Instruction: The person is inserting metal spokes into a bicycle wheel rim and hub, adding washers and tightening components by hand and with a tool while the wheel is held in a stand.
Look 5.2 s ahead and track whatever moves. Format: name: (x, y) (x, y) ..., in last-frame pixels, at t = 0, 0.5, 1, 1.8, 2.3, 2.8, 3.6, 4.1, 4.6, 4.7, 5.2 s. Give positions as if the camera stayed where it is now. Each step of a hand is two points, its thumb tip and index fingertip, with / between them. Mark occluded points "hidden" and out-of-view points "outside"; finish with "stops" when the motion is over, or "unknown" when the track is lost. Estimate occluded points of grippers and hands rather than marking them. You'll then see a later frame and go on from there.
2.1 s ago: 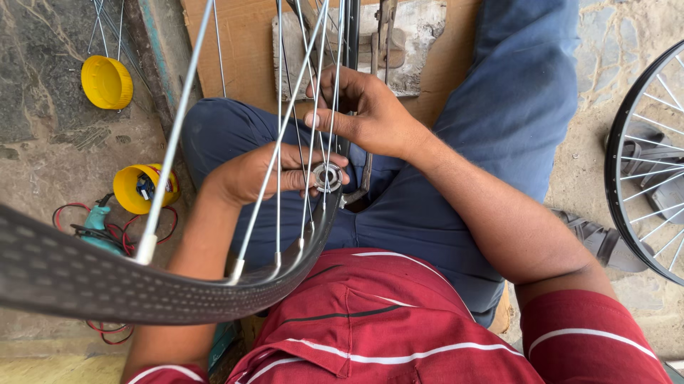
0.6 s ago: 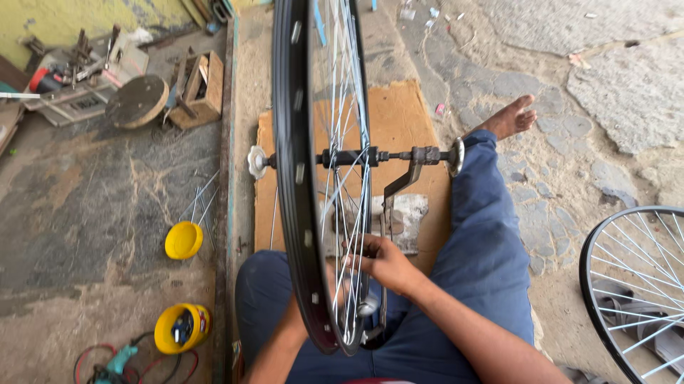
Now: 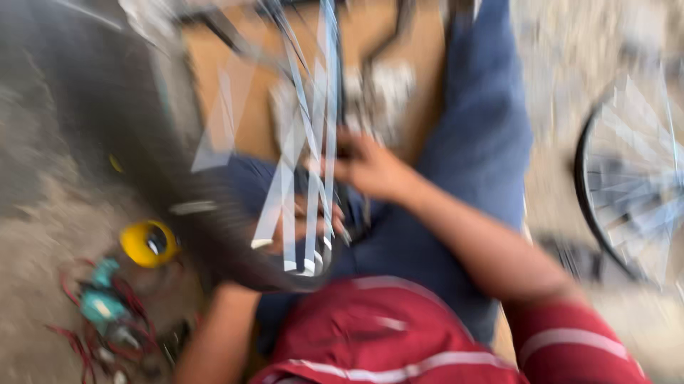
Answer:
black-rimmed spoked bicycle wheel: (235, 117) (293, 228) (272, 227) (262, 217) (259, 218) (256, 225) (256, 226) (255, 226) (257, 225) (259, 224) (260, 215)
round metal spoke wrench: hidden hidden hidden hidden (290, 240) (322, 211) (325, 215) (333, 204) (335, 229) (331, 232) (332, 246)
left hand: (322, 226)/(331, 213) (335, 226)/(337, 217) (336, 225)/(339, 215) (322, 235)/(325, 225) (292, 252)/(300, 240) (308, 211)/(316, 196) (312, 206)/(317, 199) (331, 211)/(323, 186) (327, 236)/(348, 211) (325, 247)/(342, 220) (314, 260)/(337, 240)
right hand: (314, 168)/(307, 153) (319, 179)/(316, 152) (437, 196)/(441, 181) (387, 216)/(403, 219) (330, 185)/(332, 167) (310, 169)/(307, 160) (310, 174)/(311, 166) (312, 171)/(311, 159) (312, 177)/(313, 168) (310, 178)/(310, 167) (310, 184)/(312, 180)

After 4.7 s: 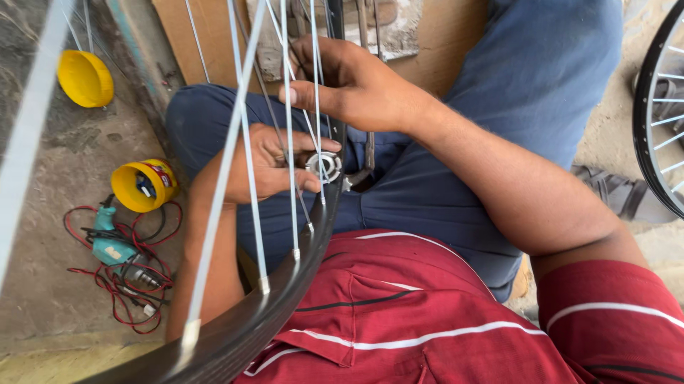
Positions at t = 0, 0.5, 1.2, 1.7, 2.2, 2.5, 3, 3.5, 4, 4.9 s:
black-rimmed spoked bicycle wheel: (230, 160) (224, 150) (224, 158) (229, 160) (228, 160) (231, 159) (220, 135) outside outside (202, 69)
round metal spoke wrench: (324, 166) (321, 185) (324, 131) (320, 171) (323, 163) (329, 175) (324, 155) (321, 140) (323, 141) hidden
left hand: (317, 184)/(336, 151) (299, 203)/(328, 177) (325, 140)/(299, 90) (310, 177)/(326, 131) (346, 178)/(335, 164) (317, 183)/(310, 165) (309, 120)/(314, 103) (316, 155)/(334, 130) (335, 149)/(339, 134) (314, 95)/(309, 76)
right hand: (288, 96)/(287, 81) (286, 104)/(291, 100) (309, 89)/(303, 38) (309, 90)/(300, 45) (309, 86)/(304, 47) (309, 81)/(305, 45) (303, 109)/(310, 89) (303, 104)/(302, 94) (302, 102)/(297, 97) (310, 119)/(304, 109)

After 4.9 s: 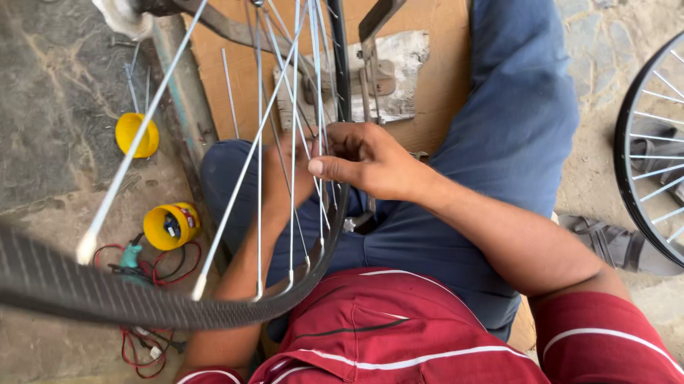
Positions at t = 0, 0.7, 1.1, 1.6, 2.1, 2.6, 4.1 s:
black-rimmed spoked bicycle wheel: (230, 128) (244, 170) (246, 166) (241, 167) (233, 153) (231, 154) (258, 78)
left hand: (320, 148)/(316, 133) (341, 212)/(322, 186) (349, 211)/(329, 186) (334, 198)/(345, 185) (324, 183)/(328, 174) (343, 202)/(338, 197) (223, 34)/(226, 23)
right hand: (315, 168)/(310, 160) (327, 162)/(335, 146) (329, 160)/(330, 139) (325, 157)/(327, 134) (316, 170)/(322, 155) (318, 175)/(328, 170) outside

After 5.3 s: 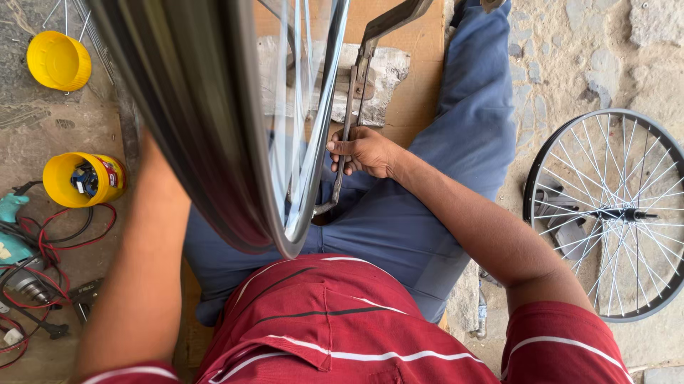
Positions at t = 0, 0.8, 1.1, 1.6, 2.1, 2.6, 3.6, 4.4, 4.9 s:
black-rimmed spoked bicycle wheel: (256, 96) (268, 86) (268, 85) (261, 83) (264, 84) (237, 95) (214, 127) (221, 109) outside
round metal spoke wrench: hidden hidden hidden hidden hidden hidden (309, 143) (319, 158) (322, 184)
left hand: (180, 73)/(195, 65) (299, 204)/(299, 191) (298, 208)/(299, 201) (298, 213)/(297, 189) (301, 212)/(304, 189) (302, 203)/(313, 175) (309, 145)/(313, 144) (339, 166)/(305, 153) (346, 202)/(332, 188)
right hand: (329, 145)/(332, 148) (329, 146)/(333, 147) (328, 145)/(332, 149) (328, 146)/(332, 150) (328, 146)/(332, 150) (327, 144)/(330, 149) (298, 107)/(307, 75) (303, 110)/(312, 75) (315, 142)/(324, 106)

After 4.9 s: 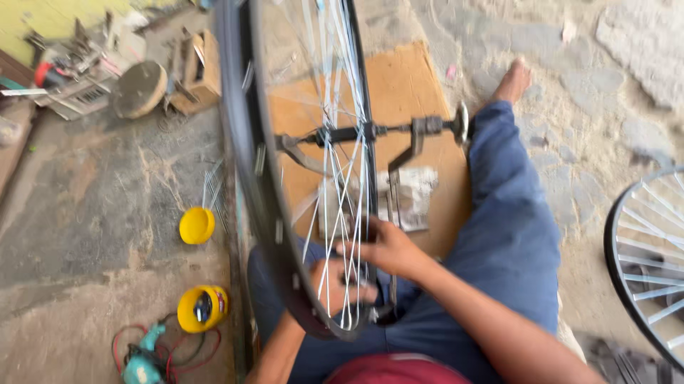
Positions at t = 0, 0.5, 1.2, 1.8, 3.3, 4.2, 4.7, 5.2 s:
black-rimmed spoked bicycle wheel: (310, 139) (290, 157) (295, 117) (303, 128) (308, 136) (313, 130) (314, 132) (307, 146)
round metal spoke wrench: (355, 281) (347, 301) (353, 267) (346, 280) (349, 292) (348, 280) (348, 282) (349, 286)
left hand: (376, 296)/(366, 283) (335, 307)/(364, 293) (350, 278)/(361, 253) (362, 288)/(353, 255) (342, 283)/(358, 289) (364, 292)/(347, 266) (360, 297)/(333, 298) (354, 301)/(361, 290)
right hand: (341, 247)/(348, 216) (334, 248)/(344, 219) (355, 234)/(354, 197) (353, 236)/(350, 197) (352, 250)/(347, 216) (350, 240)/(345, 205) (347, 247)/(342, 213) (349, 256)/(346, 225)

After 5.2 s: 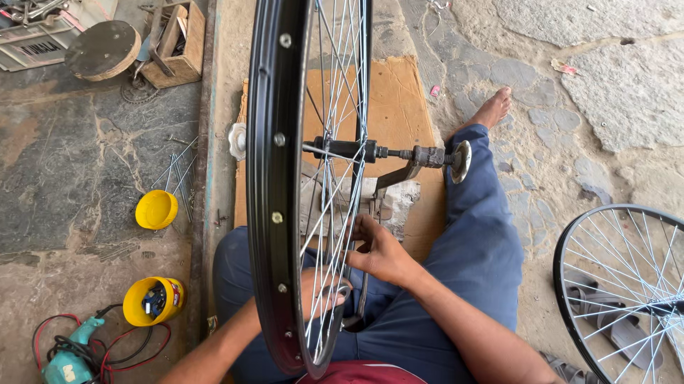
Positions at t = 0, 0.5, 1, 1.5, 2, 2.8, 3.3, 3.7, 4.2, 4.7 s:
black-rimmed spoked bicycle wheel: (315, 149) (322, 135) (328, 134) (324, 137) (331, 138) (326, 137) (335, 133) (329, 138) (331, 142) (324, 139)
left hand: (343, 304)/(350, 294) (327, 301)/(345, 301) (311, 289)/(317, 286) (325, 258)/(329, 256) (340, 290)/(339, 277) (344, 263)/(352, 264) (320, 254)/(320, 255) (336, 298)/(331, 276) (327, 310)/(347, 284) (334, 269)/(349, 264)
right hand: (344, 258)/(344, 228) (344, 252)/(342, 225) (345, 245)/(343, 215) (342, 248)/(340, 219) (344, 252)/(341, 226) (339, 251)/(338, 228) (346, 243)/(343, 218) (344, 247)/(342, 216) stops

